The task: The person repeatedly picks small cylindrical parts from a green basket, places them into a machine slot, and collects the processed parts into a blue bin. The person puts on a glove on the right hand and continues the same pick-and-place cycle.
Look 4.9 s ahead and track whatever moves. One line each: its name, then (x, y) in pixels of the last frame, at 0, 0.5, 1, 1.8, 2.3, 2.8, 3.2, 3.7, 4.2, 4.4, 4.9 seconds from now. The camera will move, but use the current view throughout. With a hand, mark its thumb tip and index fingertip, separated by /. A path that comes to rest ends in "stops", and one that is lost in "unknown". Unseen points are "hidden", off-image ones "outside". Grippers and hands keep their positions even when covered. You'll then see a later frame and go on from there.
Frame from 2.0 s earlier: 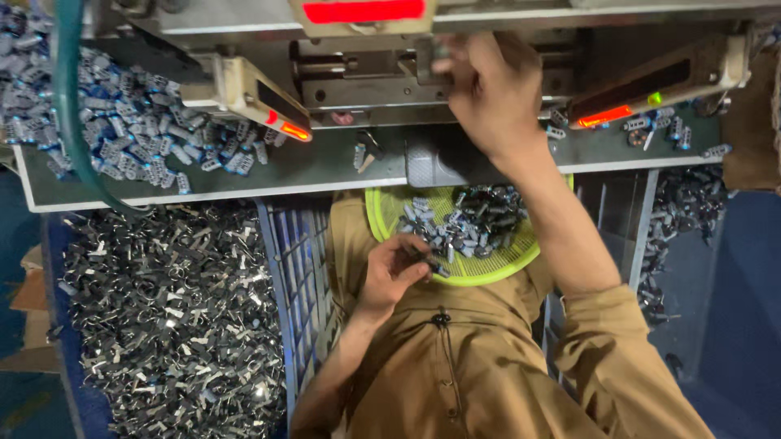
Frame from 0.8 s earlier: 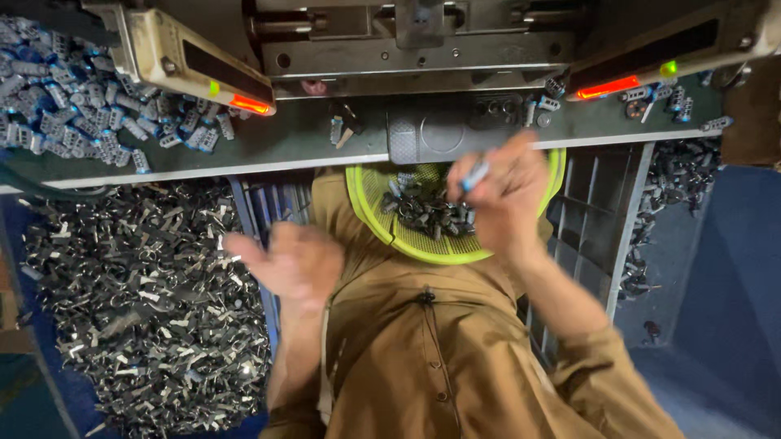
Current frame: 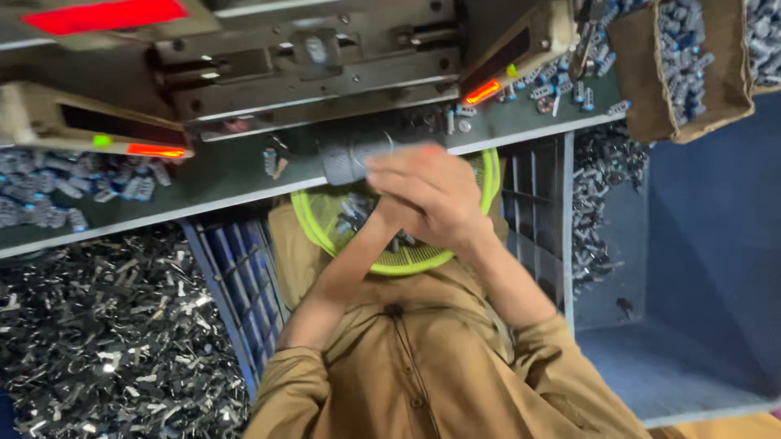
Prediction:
grey and blue lock cylinder: hidden hidden (399, 227) (429, 181) (338, 45) (343, 42) (343, 42) hidden hidden hidden hidden
black-headed key: hidden hidden (383, 233) (348, 257) hidden hidden hidden hidden hidden hidden hidden
grey and blue lock cylinder: hidden hidden hidden hidden hidden (375, 231) (378, 223) (331, 31) (310, 44) stops
left hand: (456, 172)/(459, 146) (387, 226)/(398, 209) (383, 245)/(373, 216) (366, 239)/(367, 236) (335, 237)/(350, 236) (368, 242)/(364, 229) (364, 246)/(355, 234) (121, 235)/(108, 182) outside (164, 242)/(184, 221) (362, 239)/(370, 225)
right hand: (387, 193)/(377, 176) (431, 230)/(428, 212) (409, 220)/(408, 212) (418, 180)/(438, 167) (353, 54)/(318, 34) (394, 229)/(386, 224) (385, 218)/(398, 205) (366, 42)/(354, 23) (370, 143)/(349, 146) (370, 237)/(367, 225) (394, 232)/(394, 229)

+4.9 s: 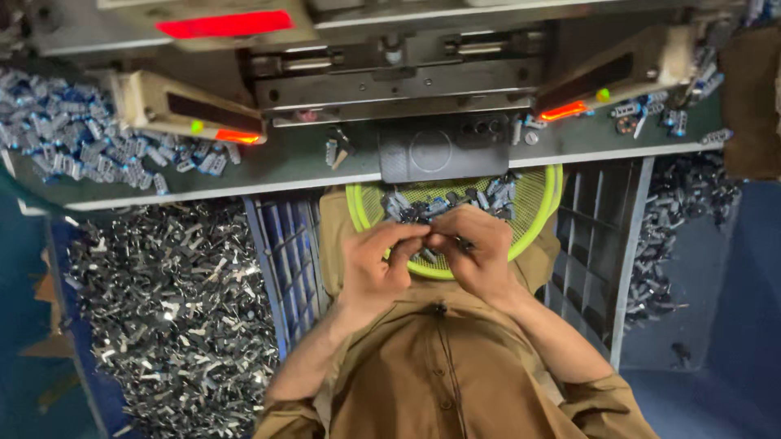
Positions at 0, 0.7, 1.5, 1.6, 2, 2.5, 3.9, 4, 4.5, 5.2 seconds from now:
grey and blue lock cylinder: hidden hidden hidden hidden hidden hidden hidden hidden (449, 217) (456, 249)
left hand: (410, 240)/(420, 228) (318, 56)/(334, 41) (328, 79)/(334, 44) (329, 58)/(316, 17) (365, 71)/(366, 51) (395, 73)/(395, 40) (119, 108)/(113, 117) (124, 107)/(116, 115) unknown
right hand: (443, 237)/(444, 235) (454, 252)/(447, 246) (442, 272)/(436, 259) (442, 271)/(435, 261) (444, 280)/(434, 265) (449, 280)/(436, 267) (450, 218)/(440, 194) (449, 219)/(437, 197) (438, 209)/(434, 188) (446, 246)/(468, 230)

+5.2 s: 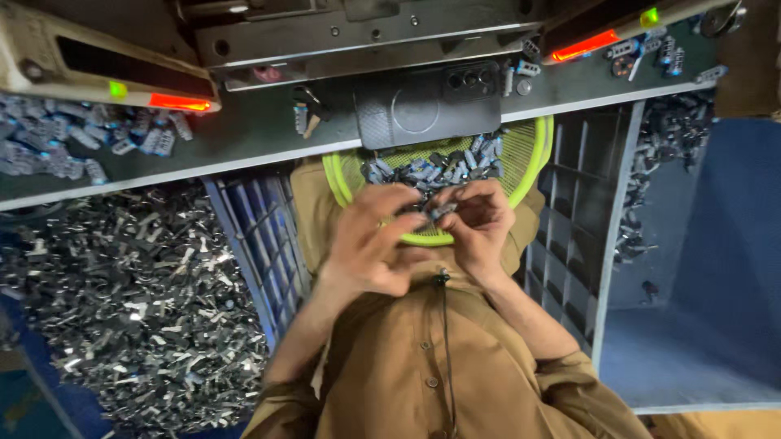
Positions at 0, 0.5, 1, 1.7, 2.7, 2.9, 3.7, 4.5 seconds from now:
grey and blue lock cylinder: (443, 211) (433, 208) outside outside hidden hidden hidden hidden
black-headed key: (421, 218) (413, 224) (372, 245) hidden hidden hidden hidden hidden
left hand: (413, 234)/(395, 216) (412, 246)/(416, 242) (365, 241)/(375, 238) (382, 225)/(370, 210) (319, 252)/(364, 240) (338, 248)/(371, 239) (444, 247)/(429, 196) (277, 118)/(267, 110)
right hand: (435, 208)/(457, 190) (432, 201)/(444, 192) (443, 35)/(428, 11) (410, 217)/(415, 209) outside outside (487, 221)/(435, 194) (519, 161)/(442, 140)

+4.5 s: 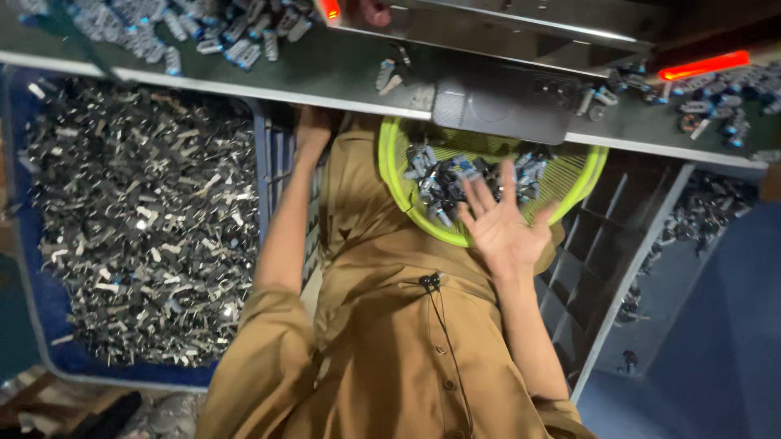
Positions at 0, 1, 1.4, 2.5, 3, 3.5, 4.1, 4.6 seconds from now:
grey knit glove: hidden (389, 203) (474, 199) (472, 183) (515, 201) (512, 233) (525, 248) (531, 231)
left hand: (346, 81)/(339, 71) (349, 208)/(365, 196) (459, 238)/(454, 201) (468, 228)/(468, 223) (490, 255)/(498, 250) (506, 299)/(507, 299) (522, 314)/(522, 309) (523, 323)/(520, 318)
right hand: (566, 190)/(502, 147) (391, 223)/(397, 173) (468, 223)/(506, 174) (471, 223)/(470, 210) (507, 230)/(507, 211) (525, 206)/(521, 189) (535, 213)/(530, 192) (541, 226)/(537, 203)

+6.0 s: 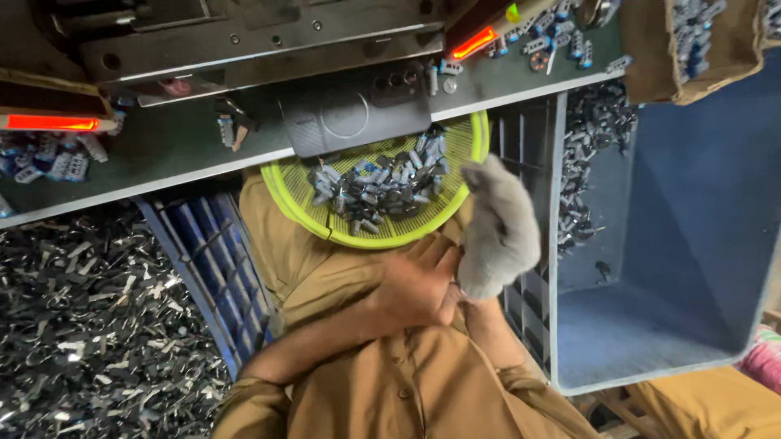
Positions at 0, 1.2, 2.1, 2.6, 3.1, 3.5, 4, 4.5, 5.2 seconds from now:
grey knit glove: (498, 229) (524, 243) hidden hidden hidden hidden hidden hidden hidden
grey and blue lock cylinder: hidden hidden hidden hidden (405, 202) (404, 218) (405, 222) (411, 219) (431, 137)
black-headed key: hidden hidden hidden hidden (391, 206) (379, 219) (378, 221) (376, 224) (339, 234)
left hand: (455, 287)/(451, 261) (450, 297)/(464, 294) (420, 182)/(424, 170) (394, 207)/(379, 195) (387, 225)/(392, 207) (389, 229)/(382, 210) (385, 230)/(378, 212) (388, 226)/(380, 220) (349, 234)/(341, 229)
right hand: (477, 227)/(490, 193) (590, 232)/(572, 211) (487, 191)/(482, 180) (410, 193)/(405, 174) (409, 205)/(406, 185) (401, 212)/(407, 203) (404, 221)/(405, 205) (396, 218)/(410, 197) (400, 138)/(414, 117)

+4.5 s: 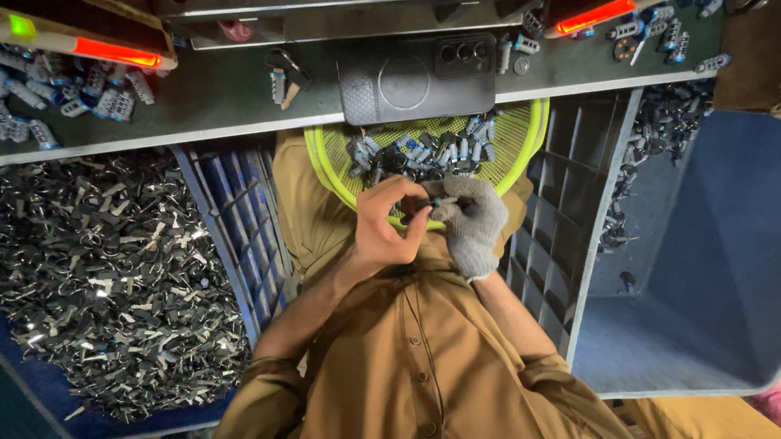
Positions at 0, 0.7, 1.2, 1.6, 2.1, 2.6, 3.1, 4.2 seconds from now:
grey and blue lock cylinder: (444, 202) (485, 119) outside outside outside hidden hidden hidden
black-headed key: (415, 204) (377, 210) (362, 217) (373, 189) hidden hidden hidden hidden
grey and blue lock cylinder: hidden hidden hidden hidden hidden (403, 180) (434, 142) hidden
left hand: (426, 208)/(421, 201) (387, 211)/(380, 204) (374, 219)/(368, 214) (373, 193)/(364, 185) (346, 187)/(359, 199) (383, 189)/(374, 180) (164, 221)/(210, 235) (398, 160)/(396, 156)
right hand: (433, 199)/(451, 180) (465, 116)/(485, 94) outside outside (412, 177)/(396, 154) (405, 187)/(410, 162) (429, 128)/(435, 121) (432, 174)/(431, 161)

